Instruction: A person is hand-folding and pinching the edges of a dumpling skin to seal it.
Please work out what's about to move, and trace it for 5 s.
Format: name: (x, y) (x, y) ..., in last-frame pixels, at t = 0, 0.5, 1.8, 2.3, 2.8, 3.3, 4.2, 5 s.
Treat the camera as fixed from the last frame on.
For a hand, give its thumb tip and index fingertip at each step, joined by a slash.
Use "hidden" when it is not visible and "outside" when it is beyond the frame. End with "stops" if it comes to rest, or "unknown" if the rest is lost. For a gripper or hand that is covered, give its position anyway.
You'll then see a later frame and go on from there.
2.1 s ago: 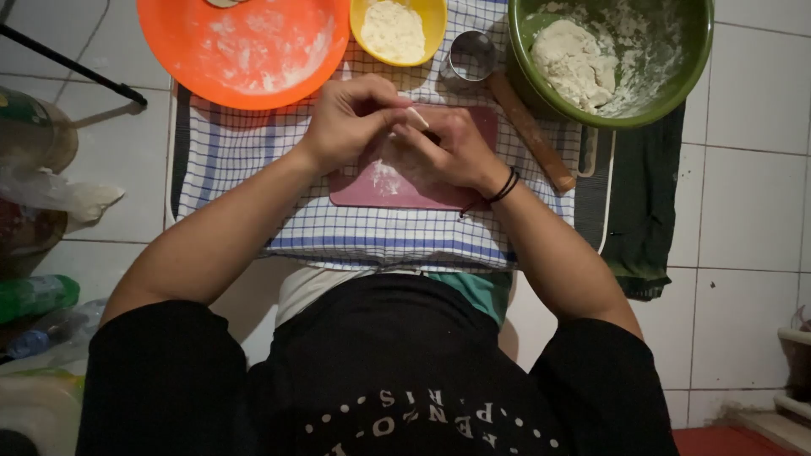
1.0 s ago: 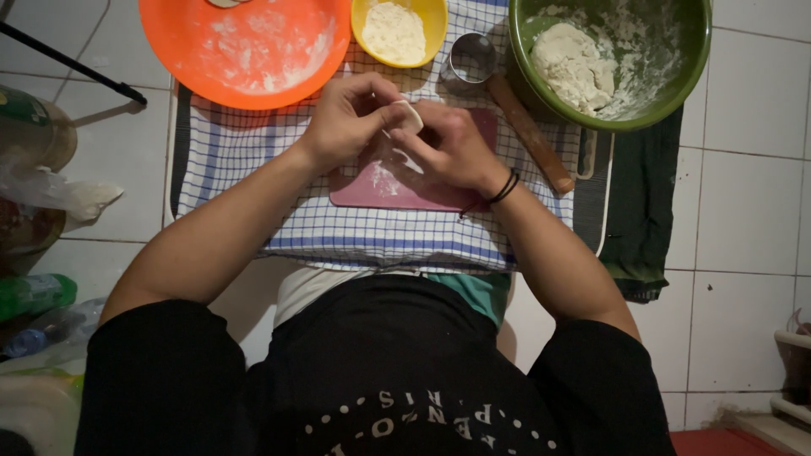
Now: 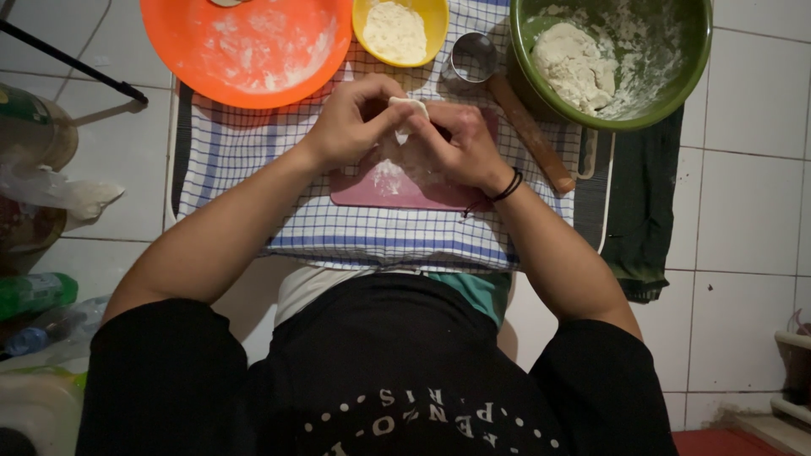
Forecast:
left hand: (409, 113)/(408, 113) (410, 113)/(413, 116) (410, 118)/(408, 117) (404, 113)/(398, 113) (404, 115)/(403, 110) (413, 124)/(412, 114) (410, 123)/(406, 114) (414, 126)/(397, 128)
right hand: (412, 123)/(411, 132) (409, 129)/(406, 137) (405, 137)/(418, 152) (408, 131)/(403, 133) (406, 134)/(425, 152) (408, 142)/(409, 143) (401, 140)/(405, 141) (403, 139)/(390, 123)

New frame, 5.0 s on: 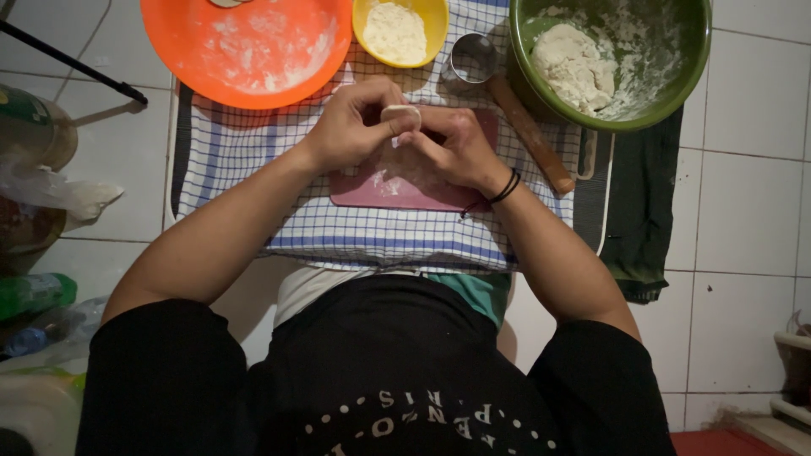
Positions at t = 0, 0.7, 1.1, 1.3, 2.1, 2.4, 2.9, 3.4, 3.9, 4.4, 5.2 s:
left hand: (414, 126)/(397, 128) (410, 114)/(405, 116) (410, 119)/(406, 120) (414, 128)/(412, 121) (403, 97)/(407, 95) (402, 104)/(398, 102) (409, 120)/(409, 119) (404, 103)/(405, 100) (402, 108)/(406, 99) (416, 122)/(417, 115) (401, 109)/(404, 88)
right hand: (403, 139)/(390, 123) (405, 133)/(395, 126) (403, 141)/(408, 145) (409, 146)/(410, 144) (411, 122)/(414, 130) (407, 131)/(420, 140) (408, 134)/(403, 136) (418, 117)/(420, 130) (407, 137)/(400, 134) (401, 134)/(414, 150) (412, 131)/(401, 127)

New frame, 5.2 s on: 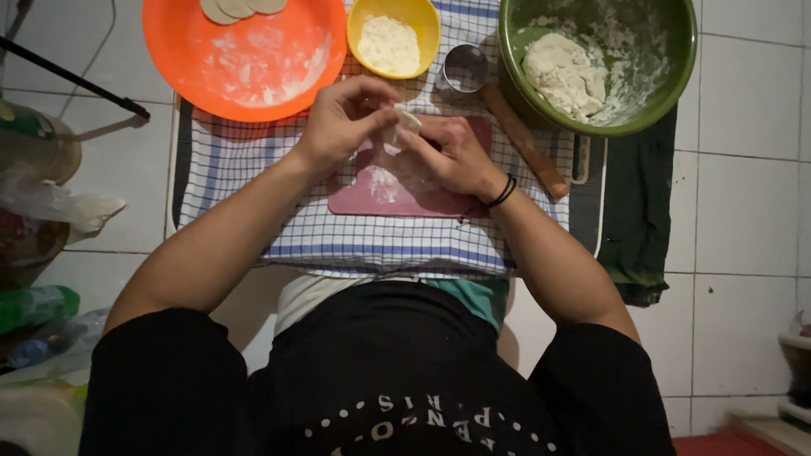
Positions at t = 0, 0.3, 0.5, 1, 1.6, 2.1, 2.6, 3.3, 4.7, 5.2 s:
left hand: (396, 118)/(398, 98) (401, 127)/(404, 104) (397, 125)/(400, 108) (397, 122)/(383, 125) (405, 118)/(406, 119) (404, 113)/(408, 114) (401, 117)/(403, 121) (404, 106)/(408, 109) (409, 125)/(409, 126) (402, 121)/(404, 116)
right hand: (407, 140)/(396, 137) (408, 138)/(399, 134) (406, 136)/(403, 140) (407, 137)/(408, 143) (408, 129)/(426, 157) (413, 123)/(422, 157) (414, 123)/(418, 155) (412, 117)/(420, 150) (397, 143)/(415, 156) (388, 150)/(410, 155)

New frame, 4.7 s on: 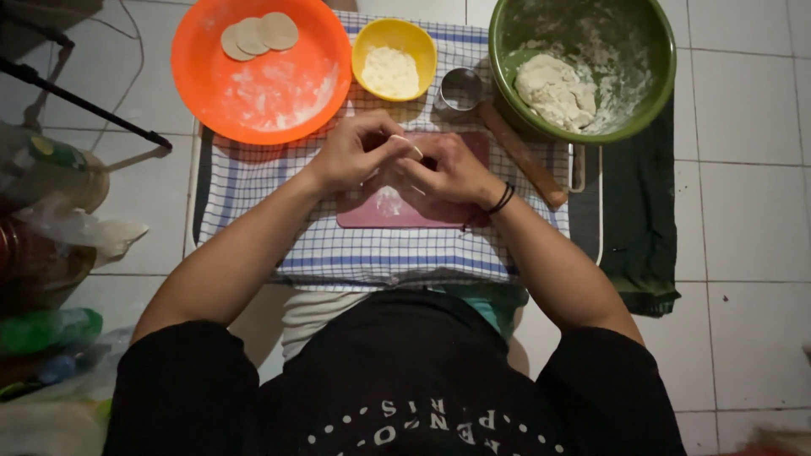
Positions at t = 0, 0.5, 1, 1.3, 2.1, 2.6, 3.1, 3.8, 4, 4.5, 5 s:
left hand: (407, 147)/(407, 148) (401, 144)/(403, 139) (405, 143)/(406, 134) (403, 144)/(400, 141) (407, 127)/(411, 110) (408, 130)/(407, 116) (400, 137)/(401, 134) (399, 140)/(392, 139) (405, 150)/(412, 136) (396, 129)/(396, 130) (401, 138)/(406, 135)
right hand: (395, 163)/(413, 175) (387, 170)/(408, 174) (396, 163)/(412, 171) (402, 152)/(414, 161) (401, 149)/(415, 164) (398, 149)/(413, 165) (404, 162)/(399, 157) (405, 158)/(403, 162) (407, 161)/(404, 165) (399, 152)/(396, 154) (405, 153)/(402, 158)

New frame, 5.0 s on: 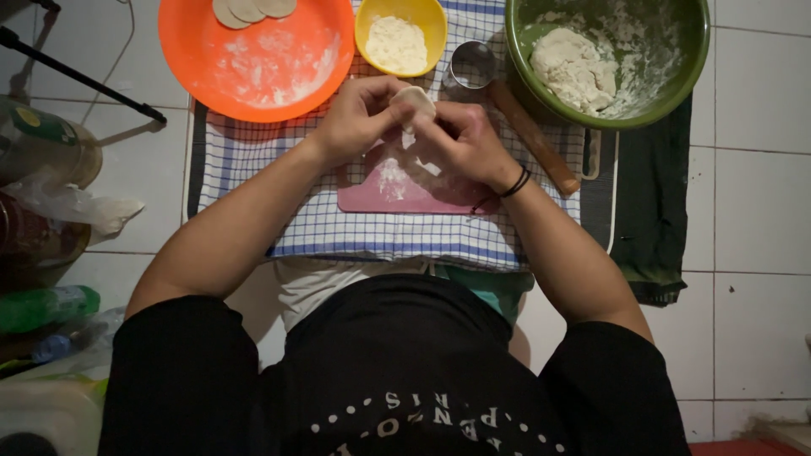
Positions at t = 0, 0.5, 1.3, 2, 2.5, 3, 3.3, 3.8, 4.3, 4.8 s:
round white dumpling skin: (413, 105) (422, 110) (423, 126) (418, 124) (419, 125) (417, 126) (415, 129) (411, 125) (415, 129) (411, 123)
left hand: (414, 110)/(420, 108) (410, 101)/(416, 101) (419, 119)/(422, 109) (417, 123)/(424, 106) (415, 114)/(423, 102) (415, 118)/(424, 101) (415, 119)/(422, 109) (408, 110)/(413, 106) (413, 115)/(417, 111) (410, 100)/(422, 86)
right hand: (418, 127)/(415, 132) (417, 130)/(411, 133) (419, 136)/(426, 144) (417, 137)/(426, 150) (411, 134)/(414, 142) (410, 136)/(410, 144) (409, 137)/(411, 145) (406, 139)/(411, 145) (407, 138)/(409, 144) (414, 130)/(414, 132)

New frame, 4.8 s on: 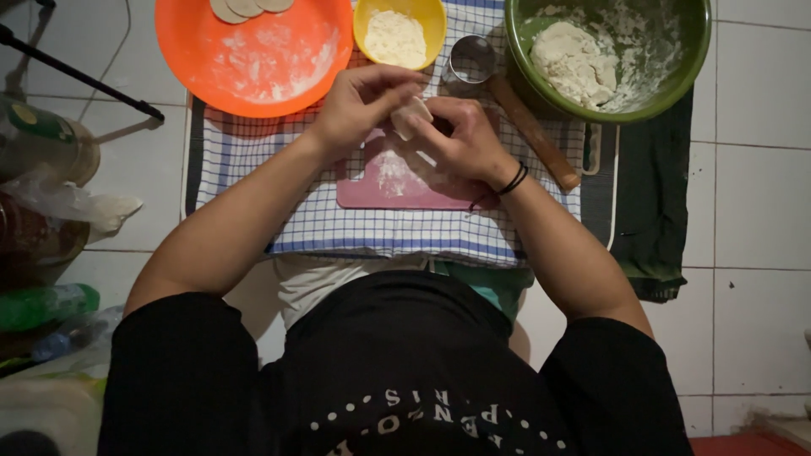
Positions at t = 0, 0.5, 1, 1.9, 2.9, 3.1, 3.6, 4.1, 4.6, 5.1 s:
round white dumpling skin: (411, 118) (411, 112) (418, 100) (416, 118) (410, 107) (408, 111) (409, 108) (412, 113) (407, 116) (406, 125)
left hand: (410, 95)/(422, 81) (405, 99)/(413, 81) (409, 96)/(413, 91) (413, 114)/(409, 116) (417, 119)/(418, 101) (416, 118)/(414, 104) (416, 113)/(410, 113) (413, 105)/(415, 110) (414, 109)/(415, 113) (411, 106)/(409, 109)
right hand: (413, 126)/(413, 127) (410, 128)/(413, 128) (420, 105)/(418, 104) (402, 135)/(405, 138) (408, 139)/(405, 138) (404, 138)/(405, 141) (406, 130)/(400, 136) (413, 127)/(415, 139) (414, 124)/(410, 135) (413, 126)/(414, 141)

